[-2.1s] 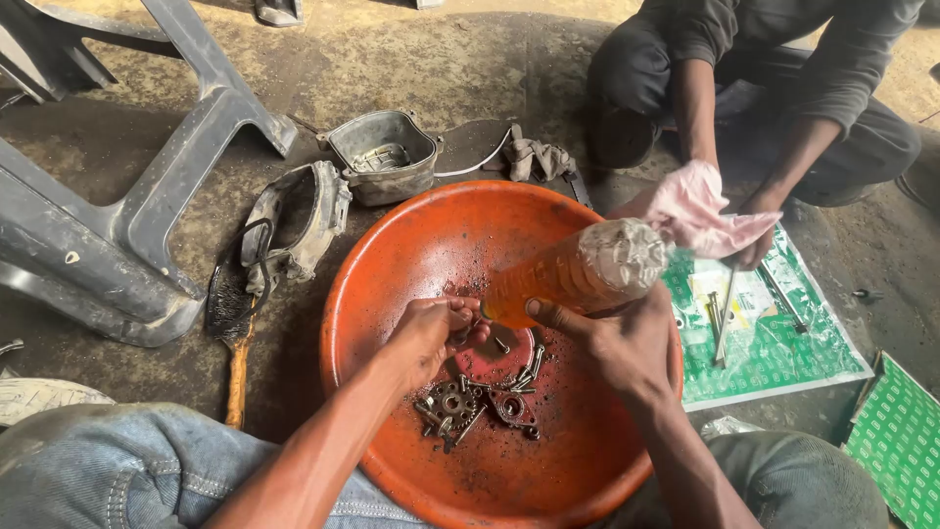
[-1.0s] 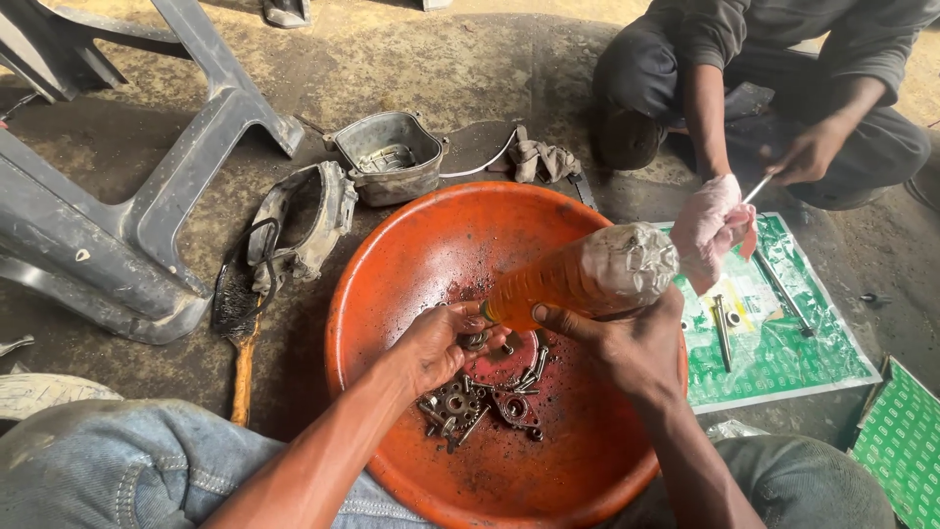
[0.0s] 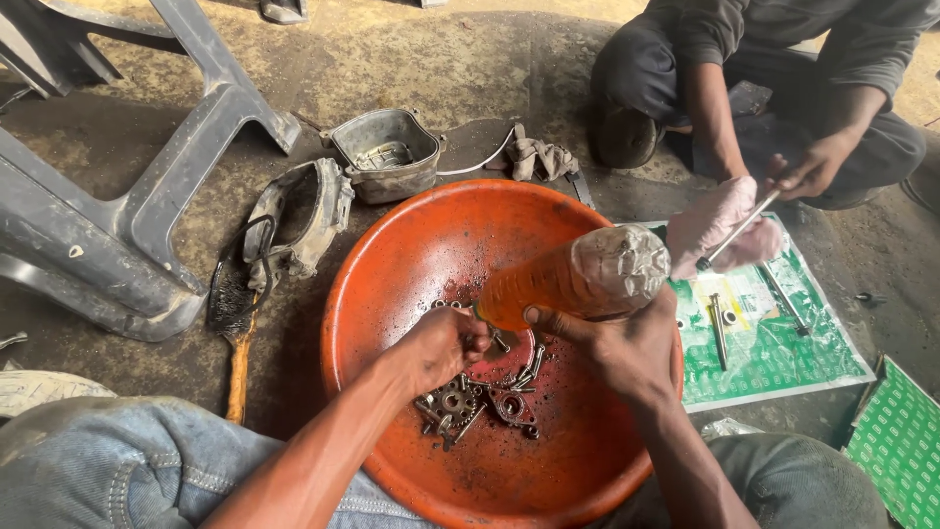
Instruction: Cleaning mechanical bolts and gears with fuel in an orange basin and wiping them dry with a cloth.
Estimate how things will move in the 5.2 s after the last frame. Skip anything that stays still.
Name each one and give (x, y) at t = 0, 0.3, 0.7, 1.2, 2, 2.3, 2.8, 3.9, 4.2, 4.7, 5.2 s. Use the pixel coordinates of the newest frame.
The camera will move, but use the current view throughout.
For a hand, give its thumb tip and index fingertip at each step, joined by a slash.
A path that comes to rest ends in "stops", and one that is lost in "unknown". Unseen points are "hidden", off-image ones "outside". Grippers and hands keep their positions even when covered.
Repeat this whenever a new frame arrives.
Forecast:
plastic fuel bottle with green cap: (573, 279) (572, 279) (575, 278) (576, 287) (574, 280) (575, 282) (574, 281) (586, 274) (592, 270) (588, 267) (608, 260)
handful of metal nuts and washers: (479, 340) (484, 345) (480, 343) (476, 341) (488, 350) (479, 341) (485, 346) (477, 341) (477, 329) (471, 324) (476, 317)
left hand: (476, 323)/(485, 322) (476, 324)/(490, 339) (480, 327)/(498, 337) (485, 348)/(497, 338) (494, 359)/(515, 344) (489, 342)/(500, 333) (495, 343)/(507, 342) (479, 309)/(499, 325) (475, 326)/(488, 305) (479, 312)/(491, 305) (472, 323)/(493, 300)
right hand: (535, 315)/(560, 271) (535, 313)/(565, 273) (539, 315)/(569, 272) (538, 322)/(565, 280) (540, 313)/(576, 268) (538, 317)/(571, 269) (541, 316)/(568, 276) (555, 306)/(576, 265) (558, 301)/(582, 259) (558, 295)/(579, 258) (597, 267)/(613, 246)

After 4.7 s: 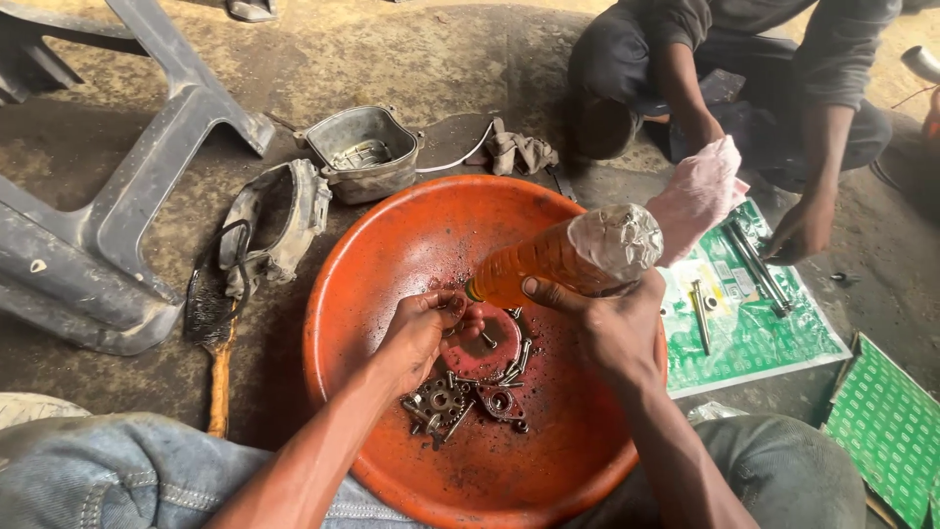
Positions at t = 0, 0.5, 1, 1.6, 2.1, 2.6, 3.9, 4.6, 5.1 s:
plastic fuel bottle with green cap: (562, 259) (582, 251) (618, 240) (591, 255) (616, 245) (623, 238) (855, 236) (845, 258) (841, 254)
handful of metal nuts and washers: (452, 320) (457, 313) (458, 319) (460, 327) (461, 311) (457, 310) (481, 300) (585, 302) (657, 304)
left hand: (460, 308)/(471, 300) (453, 318)/(473, 295) (457, 308)/(465, 289) (461, 303)/(474, 314) (469, 291)/(484, 302) (461, 292)/(479, 287) (485, 284)/(495, 294) (670, 213)/(662, 243) (687, 227)/(687, 242)
right hand: (534, 287)/(553, 250) (572, 258)/(587, 236) (633, 233)/(618, 224) (576, 263)/(595, 240) (644, 233)/(624, 238) (658, 223)/(634, 233) (938, 248)/(849, 233) (915, 279)/(860, 261) (913, 273)/(849, 255)

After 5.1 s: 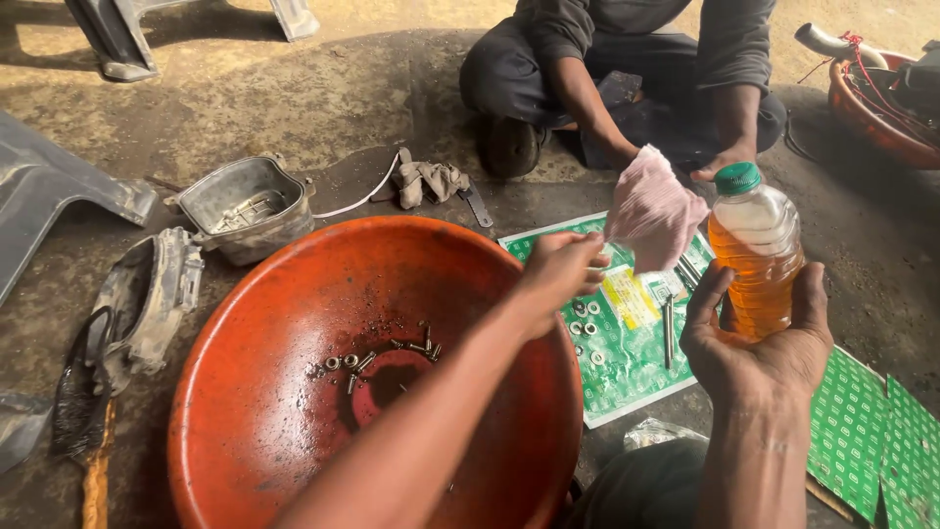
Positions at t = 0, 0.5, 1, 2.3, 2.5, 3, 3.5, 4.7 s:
plastic fuel bottle with green cap: (755, 253) (659, 248) (537, 263) (475, 291) (450, 298) (438, 308) (446, 300) (495, 277)
left hand: (598, 238)/(604, 253) (323, 382)/(318, 379) (338, 356)/(343, 359) (346, 369)/(358, 361) (342, 372)/(357, 363) (344, 368)/(354, 358) (352, 363)/(363, 361) (313, 364)/(316, 360)
right hand: (828, 268)/(765, 252) (716, 248)/(638, 240) (577, 246)/(528, 261) (472, 292)/(475, 272) (416, 333)/(457, 285) (406, 345)/(439, 298) (421, 317)/(447, 275) (526, 264)/(517, 263)

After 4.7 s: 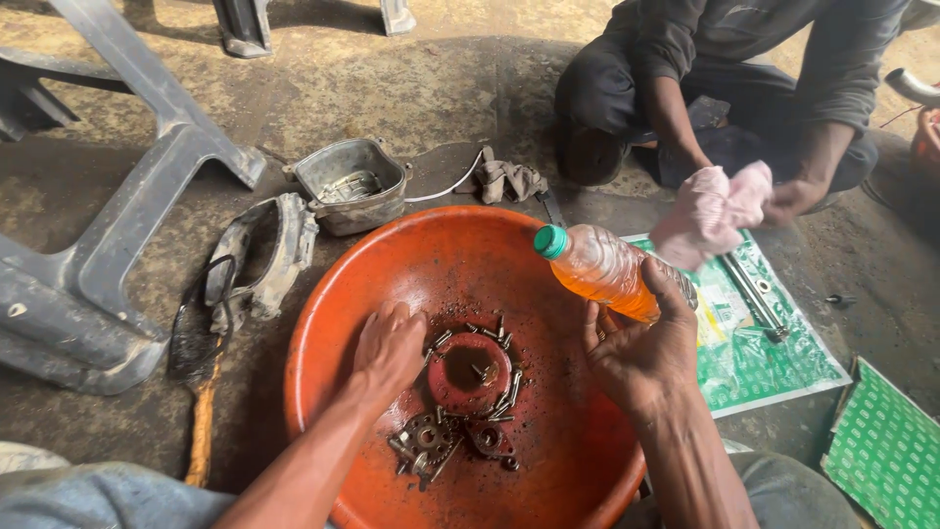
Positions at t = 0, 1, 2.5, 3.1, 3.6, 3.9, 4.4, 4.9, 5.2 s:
dark oval metal flange plate: (489, 438) (489, 438) (489, 438) (489, 438) (489, 438) (489, 438) (489, 438) (452, 488) (462, 482)
left hand: (407, 336)/(409, 332) (503, 459)/(512, 451) (445, 347)/(446, 376) (444, 401)/(448, 403) (446, 399)/(451, 402) (450, 405)/(450, 406) (499, 411)/(497, 414) (482, 412)/(467, 411) (464, 417)/(470, 420)
right hand: (653, 264)/(632, 263) (651, 261)/(630, 263) (637, 261)/(617, 263) stops

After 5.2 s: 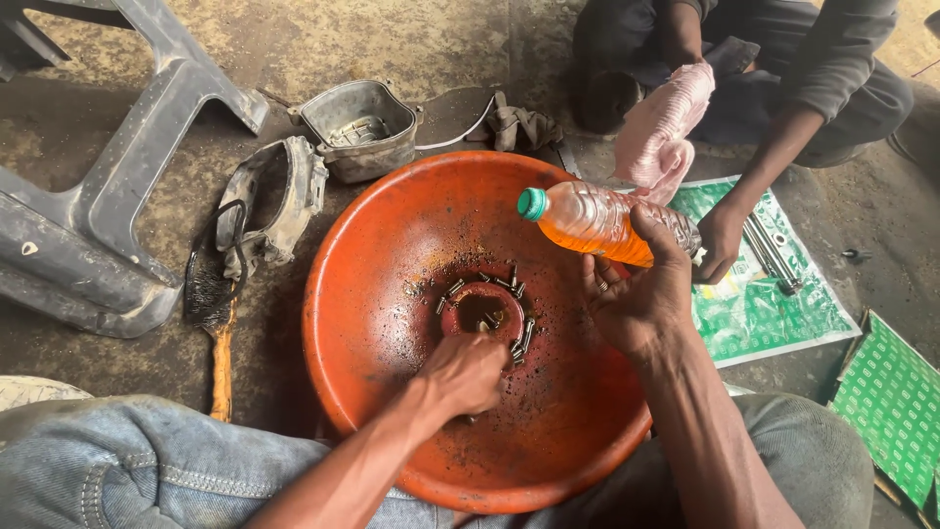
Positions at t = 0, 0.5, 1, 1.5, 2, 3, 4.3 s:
plastic fuel bottle with green cap: (607, 223) (611, 221) (618, 227) (578, 242) (564, 252) stops
dark oval metal flange plate: (465, 431) (482, 419) stops
left hand: (467, 374)/(474, 377) (505, 334)/(512, 334) (457, 284)/(463, 289) (453, 279)/(473, 285) (448, 279)/(465, 292) (467, 301)/(466, 297) (434, 289)/(449, 307)
right hand: (641, 210)/(619, 221) (642, 209)/(621, 226) (649, 216)/(629, 225) (548, 271)/(575, 233) (531, 284)/(555, 245) (520, 299)/(549, 251) (524, 293)/(554, 248)

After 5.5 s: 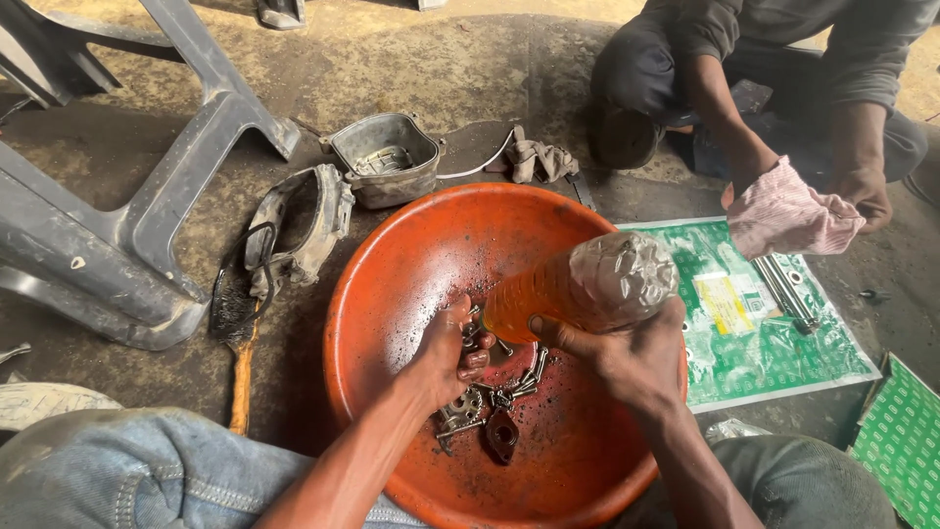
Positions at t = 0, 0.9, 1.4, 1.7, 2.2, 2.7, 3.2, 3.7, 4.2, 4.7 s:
plastic fuel bottle with green cap: (579, 289) (584, 289) (585, 286) (592, 276) (594, 271) (642, 248) (705, 235) (712, 230) (804, 227) (935, 268)
handful of small metal nuts and spacers: (472, 332) (477, 345) (477, 336) (477, 330) (477, 321) (476, 329) (476, 336) (468, 296) (471, 325) hidden
left hand: (464, 299)/(483, 317) (479, 318)/(477, 322) (475, 321)/(488, 323) (462, 308)/(465, 335) (479, 290)/(485, 307) (465, 271)/(479, 286) (478, 317)/(483, 321) (477, 308)/(480, 300) (462, 335)/(480, 315) (683, 298)/(692, 290)
right hand: (540, 328)/(570, 281) (544, 325)/(571, 282) (548, 319)/(589, 289) (560, 307)/(592, 269) (578, 281)/(599, 258) (688, 241)/(655, 242) (767, 237)/(708, 238) (776, 234)/(711, 239) (873, 240)/(793, 225) outside/(934, 269)

